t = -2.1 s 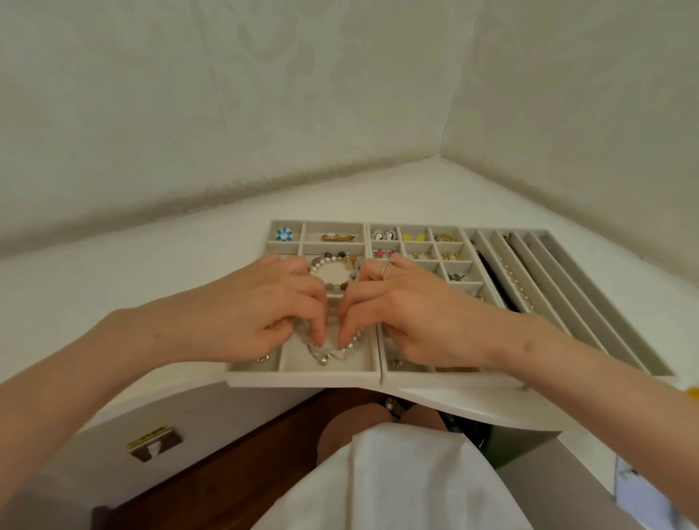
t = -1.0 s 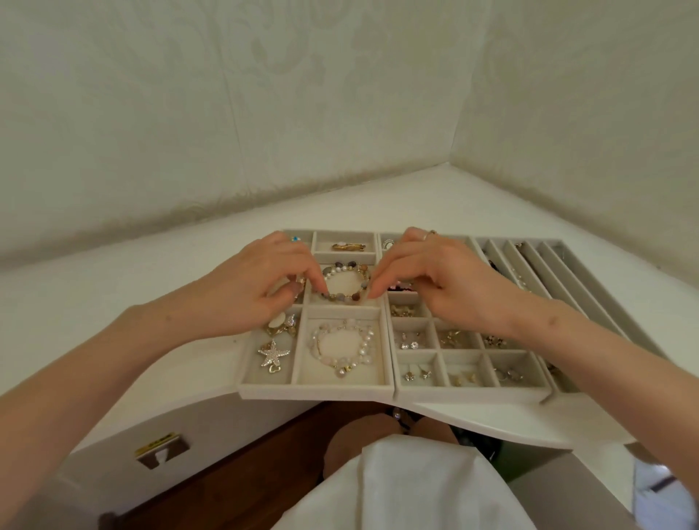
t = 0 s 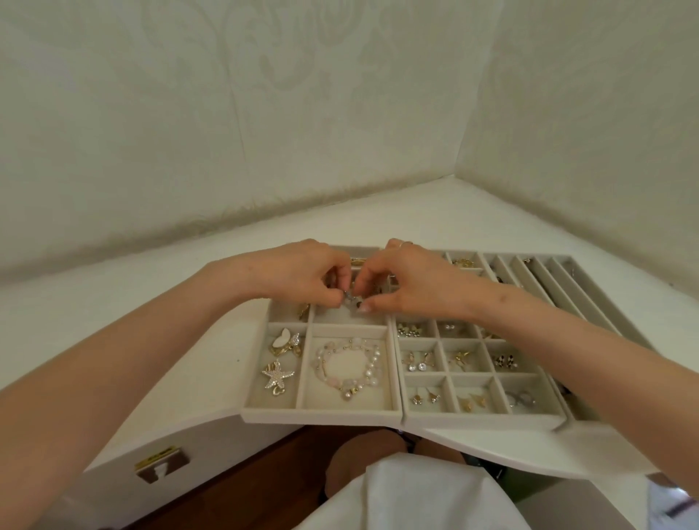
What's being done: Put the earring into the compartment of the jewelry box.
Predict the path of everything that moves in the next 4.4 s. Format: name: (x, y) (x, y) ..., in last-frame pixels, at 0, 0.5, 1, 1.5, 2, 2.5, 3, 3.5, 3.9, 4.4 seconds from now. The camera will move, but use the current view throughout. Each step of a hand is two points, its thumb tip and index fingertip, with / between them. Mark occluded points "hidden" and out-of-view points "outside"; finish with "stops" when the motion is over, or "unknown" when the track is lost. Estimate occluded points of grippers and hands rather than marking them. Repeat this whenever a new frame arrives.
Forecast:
multicolored bead bracelet: (351, 297) (355, 278) (348, 291) (350, 300) stops
left hand: (343, 299)/(348, 292) (349, 270)/(346, 271) (343, 280)/(342, 275) (319, 280)/(348, 296) (319, 274)/(343, 283) (316, 238)/(321, 240) (299, 251)/(298, 249) (302, 261)/(299, 250) (301, 291)/(303, 294) (302, 285)/(298, 290)
right hand: (356, 308)/(352, 295) (365, 264)/(364, 255) (362, 283)/(359, 263) (390, 282)/(353, 299) (401, 278)/(358, 290) (364, 245)/(360, 248) (352, 254)/(354, 252) (360, 243)/(355, 246) (354, 241)/(351, 246) (339, 251)/(335, 255)

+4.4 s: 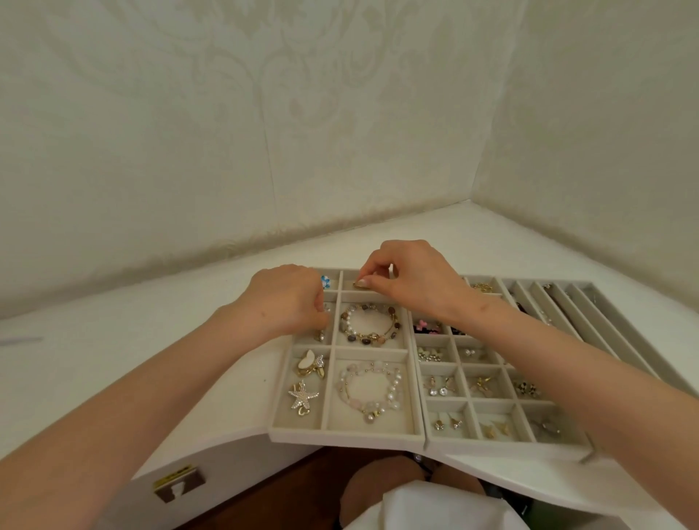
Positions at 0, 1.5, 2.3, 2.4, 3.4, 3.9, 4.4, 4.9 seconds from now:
left hand: (324, 308)/(321, 313) (315, 293)/(321, 282) (333, 315)/(314, 309) (330, 314)/(314, 306) (309, 404)/(302, 380) (313, 407)/(300, 386) (295, 328)/(295, 312) (301, 332)/(298, 315)
right hand: (361, 276)/(357, 279) (381, 280)/(376, 283) (383, 285)/(379, 288) (382, 286)/(378, 289) (330, 353)/(324, 350) (303, 366)/(305, 351) (497, 312)/(493, 308) (654, 343)/(655, 326)

